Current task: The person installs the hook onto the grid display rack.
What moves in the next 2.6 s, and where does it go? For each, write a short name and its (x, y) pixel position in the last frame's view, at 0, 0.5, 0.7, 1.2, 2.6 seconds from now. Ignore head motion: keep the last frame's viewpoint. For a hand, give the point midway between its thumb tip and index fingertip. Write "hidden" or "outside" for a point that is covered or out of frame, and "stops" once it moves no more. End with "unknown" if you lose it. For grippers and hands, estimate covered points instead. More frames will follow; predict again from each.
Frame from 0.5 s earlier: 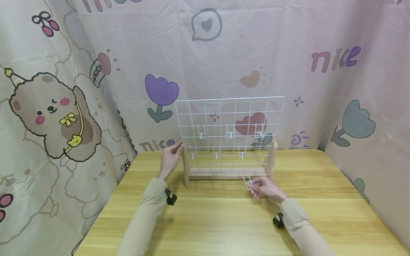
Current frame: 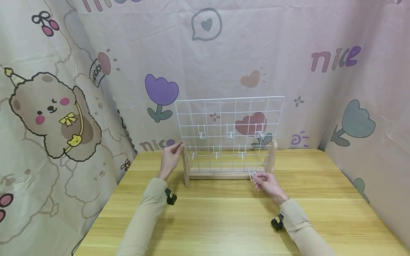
white wire hook: (253, 174) (256, 168) (256, 165) (256, 159) (254, 162)
right hand: (249, 180) (253, 172) (253, 169) (253, 165) unknown

